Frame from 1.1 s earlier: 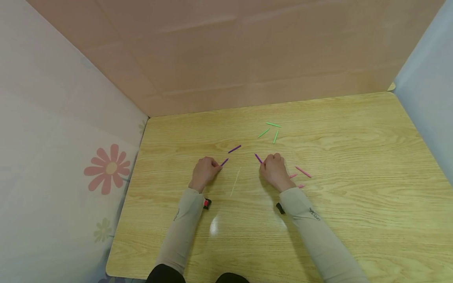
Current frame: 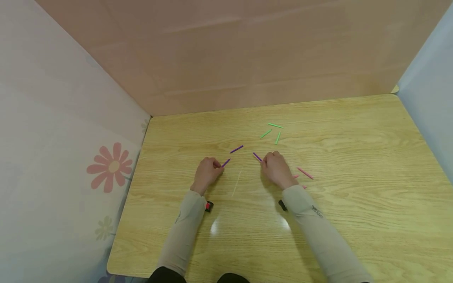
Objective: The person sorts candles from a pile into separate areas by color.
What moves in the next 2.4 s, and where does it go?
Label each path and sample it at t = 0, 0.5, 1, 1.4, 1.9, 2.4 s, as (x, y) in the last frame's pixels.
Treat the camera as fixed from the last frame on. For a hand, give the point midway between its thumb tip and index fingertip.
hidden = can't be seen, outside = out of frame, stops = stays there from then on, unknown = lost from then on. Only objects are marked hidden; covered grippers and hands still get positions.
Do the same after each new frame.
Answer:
purple candle: (258, 157) (251, 155) stops
right hand: (269, 163) (263, 160) (259, 160) stops

